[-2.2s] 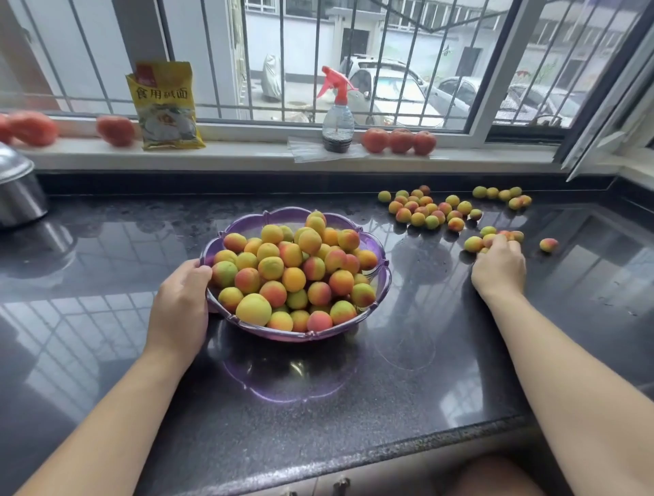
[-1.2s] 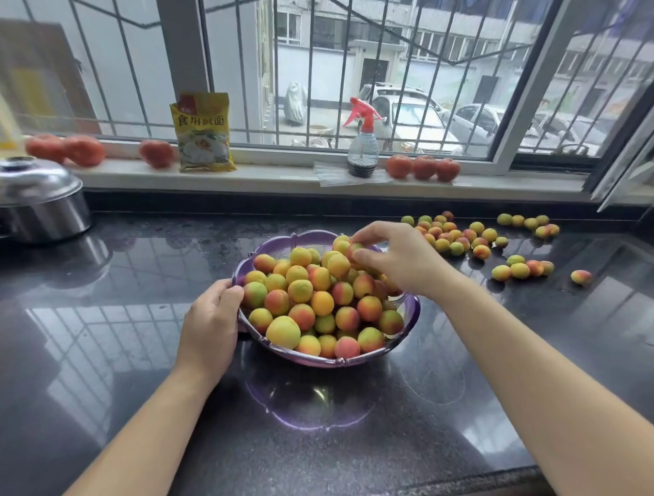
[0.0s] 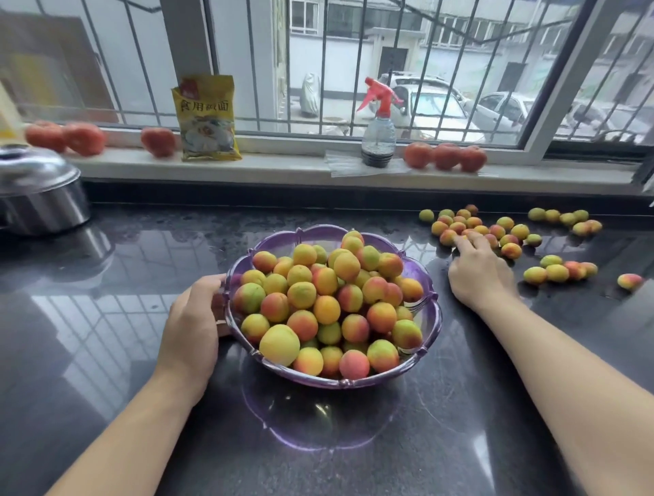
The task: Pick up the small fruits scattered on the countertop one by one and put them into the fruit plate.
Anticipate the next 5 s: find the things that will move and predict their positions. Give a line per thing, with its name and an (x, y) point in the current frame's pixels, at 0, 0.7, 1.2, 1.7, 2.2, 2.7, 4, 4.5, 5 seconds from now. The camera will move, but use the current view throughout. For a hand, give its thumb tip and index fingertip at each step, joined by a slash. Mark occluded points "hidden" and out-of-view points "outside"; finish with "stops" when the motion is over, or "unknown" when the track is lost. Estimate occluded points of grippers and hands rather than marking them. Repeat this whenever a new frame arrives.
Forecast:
yellow blushed apricot: (448, 237) (447, 239) (441, 237) (357, 202) (309, 263) (318, 275) stops
yellow-green blushed apricot: (469, 245) (469, 245) (469, 245) (469, 245) (469, 245) hidden hidden (459, 224) (402, 303)
left hand: (218, 282)/(249, 287) (227, 281)/(251, 289) (229, 284)/(256, 281) (219, 301)/(222, 255) (207, 296)/(228, 276) (218, 280)/(244, 260) (234, 294)/(247, 287) (251, 294)/(251, 282) (246, 288)/(249, 282)
right hand: (456, 260)/(454, 237) (450, 246)/(450, 240) (443, 236)/(442, 235) (356, 217)/(340, 189) (286, 266)/(298, 252) (344, 213)/(341, 211) (466, 252)/(466, 243) (472, 225)/(460, 214) (403, 303)/(403, 296)

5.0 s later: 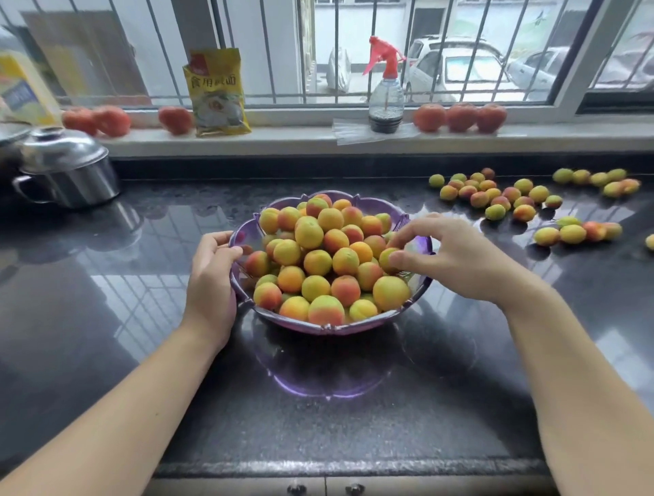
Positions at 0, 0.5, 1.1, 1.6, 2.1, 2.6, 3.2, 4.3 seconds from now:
green apricot: (495, 213) (495, 213) (481, 208) (469, 203) (401, 227) (396, 240) stops
right hand: (386, 257)/(387, 251) (392, 232)/(386, 230) (471, 216)/(479, 206) (463, 199)/(468, 185) (399, 216)/(395, 218) (391, 221)/(390, 233) (441, 195)/(430, 197) (453, 198)/(456, 190)

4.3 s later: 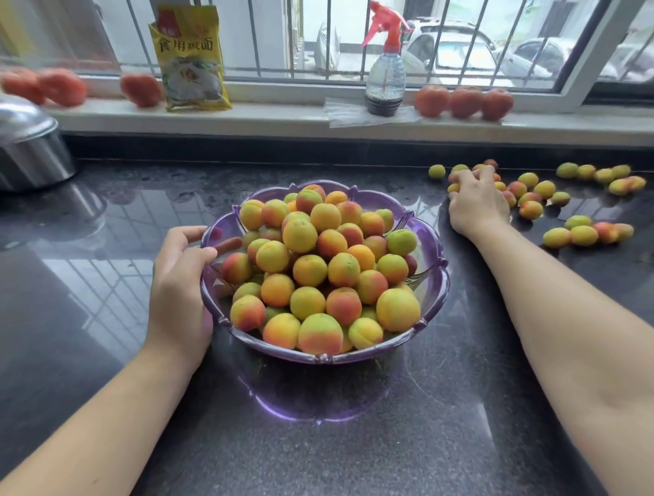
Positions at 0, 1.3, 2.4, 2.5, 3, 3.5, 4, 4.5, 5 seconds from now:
orange apricot: (455, 189) (419, 281) stops
yellow blushed apricot: (556, 238) (556, 238) (556, 238) (556, 238) (565, 242) (517, 245) (362, 161) (229, 227) (226, 250)
left hand: (210, 251)/(220, 238) (209, 248)/(222, 237) (209, 249)/(222, 238) (208, 249)/(219, 238) (210, 249)/(221, 239) (209, 248)/(219, 237) (201, 243)/(220, 214) (203, 235)/(241, 244) (200, 241)/(241, 244)
right hand: (457, 192)/(459, 182) (424, 266)/(415, 267) (548, 254)/(537, 241) (558, 255)/(552, 229) (554, 246)/(556, 225) (511, 238)/(513, 226) (375, 166)/(363, 132) (230, 230)/(217, 213) (274, 150)/(269, 156)

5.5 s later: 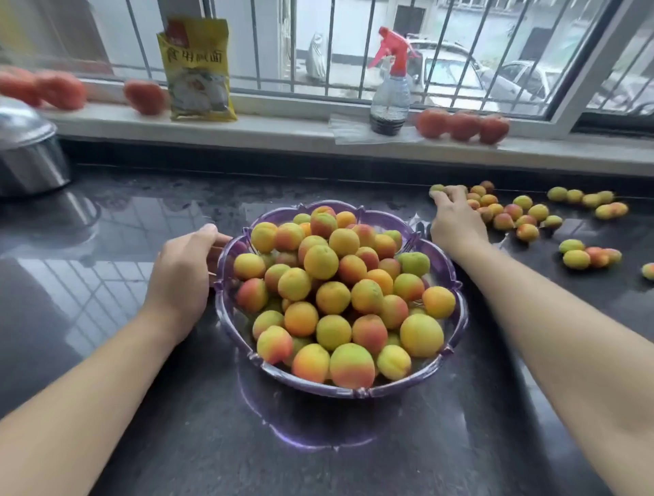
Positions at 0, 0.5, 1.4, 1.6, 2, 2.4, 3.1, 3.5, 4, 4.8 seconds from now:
purple fruit plate: (341, 301) (341, 301) (325, 295) (310, 296) (305, 295) (310, 289) (330, 277) stops
yellow-green apricot: (436, 190) (414, 202) (302, 263) (277, 336) (303, 340) (314, 341) stops
red and yellow apricot: (474, 214) (474, 214) (474, 214) (474, 214) (474, 214) (474, 214) (474, 214) (477, 209) (468, 212) (234, 273)
left hand: (209, 228)/(243, 249) (217, 221)/(241, 258) (207, 265)/(208, 220) (208, 300)/(198, 229) (210, 298)/(199, 231) (193, 249)/(198, 234) (215, 245)/(240, 226) (215, 245)/(238, 226) (217, 248)/(238, 229) (211, 252)/(230, 232)
right hand: (437, 219)/(433, 195) (436, 203)/(438, 192) (302, 265)/(288, 240) (273, 329)/(254, 314) (297, 333)/(292, 320) (389, 249)/(371, 251) (469, 230)/(470, 210) (475, 225)/(483, 214) (455, 208)/(464, 197) (272, 296)/(246, 273)

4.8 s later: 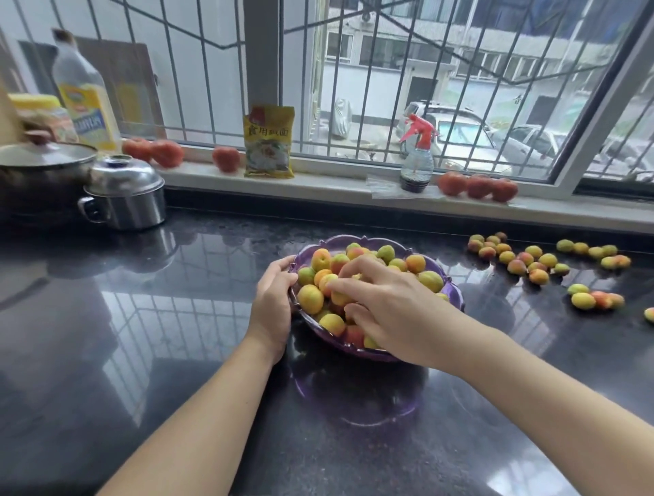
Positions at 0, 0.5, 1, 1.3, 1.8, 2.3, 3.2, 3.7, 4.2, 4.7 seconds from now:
red and yellow apricot: (330, 284) (337, 302) (356, 296) stops
yellow-orange apricot: (486, 253) (486, 253) (486, 253) (489, 250) (491, 246) (491, 256) (381, 308) stops
left hand: (294, 275)/(302, 262) (293, 274)/(302, 258) (304, 269)/(321, 266) (309, 272)/(323, 274) (309, 272)/(322, 275) (307, 271)/(322, 275) (311, 269)/(321, 285) (310, 269)/(317, 286) (308, 271)/(322, 273) (304, 268)/(320, 272)
right hand: (347, 305)/(329, 288) (344, 293)/(339, 287) (491, 276)/(489, 265) (482, 262)/(485, 250) (480, 262)/(487, 253) (491, 260)/(495, 248) (375, 304)/(381, 299) (412, 281)/(410, 269) (480, 273)/(477, 261) (477, 256)/(475, 249)

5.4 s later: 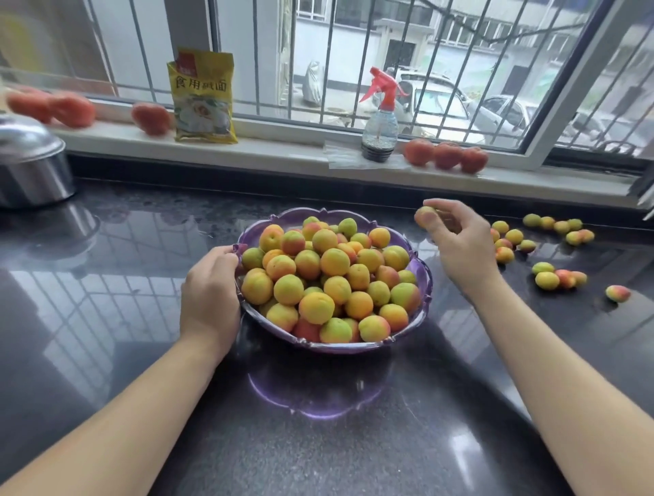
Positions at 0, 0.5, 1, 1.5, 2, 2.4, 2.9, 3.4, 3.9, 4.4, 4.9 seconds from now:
purple fruit plate: (332, 281) (332, 281) (332, 281) (332, 281) (332, 281) (332, 281) (332, 281) (332, 281) (363, 278) stops
green-red apricot: (425, 217) (357, 304) stops
yellow and red apricot: (547, 280) (547, 280) (547, 280) (545, 275) (543, 270) (526, 274) (384, 289) (381, 298) stops
red-orange apricot: (565, 278) (565, 278) (565, 278) (565, 278) (565, 278) (565, 278) (565, 278) (565, 278) (565, 278) (556, 276) (545, 274)
left hand: (229, 257)/(251, 261) (227, 257)/(241, 277) (235, 259)/(255, 270) (236, 263)/(249, 276) (237, 263)/(249, 275) (236, 263)/(250, 276) (236, 263)/(247, 276) (238, 255)/(252, 277) (284, 236)/(317, 246) (274, 237)/(299, 244) (274, 240)/(299, 248)
right hand: (422, 212)/(423, 204) (351, 309)/(360, 296) (440, 274)/(436, 271) (534, 291)/(537, 270) (529, 287)/(539, 277) (519, 275)/(533, 265) (384, 280)/(377, 282) (458, 250)/(438, 251) (573, 296)/(564, 281) (559, 284)/(559, 266) (545, 270)/(544, 263)

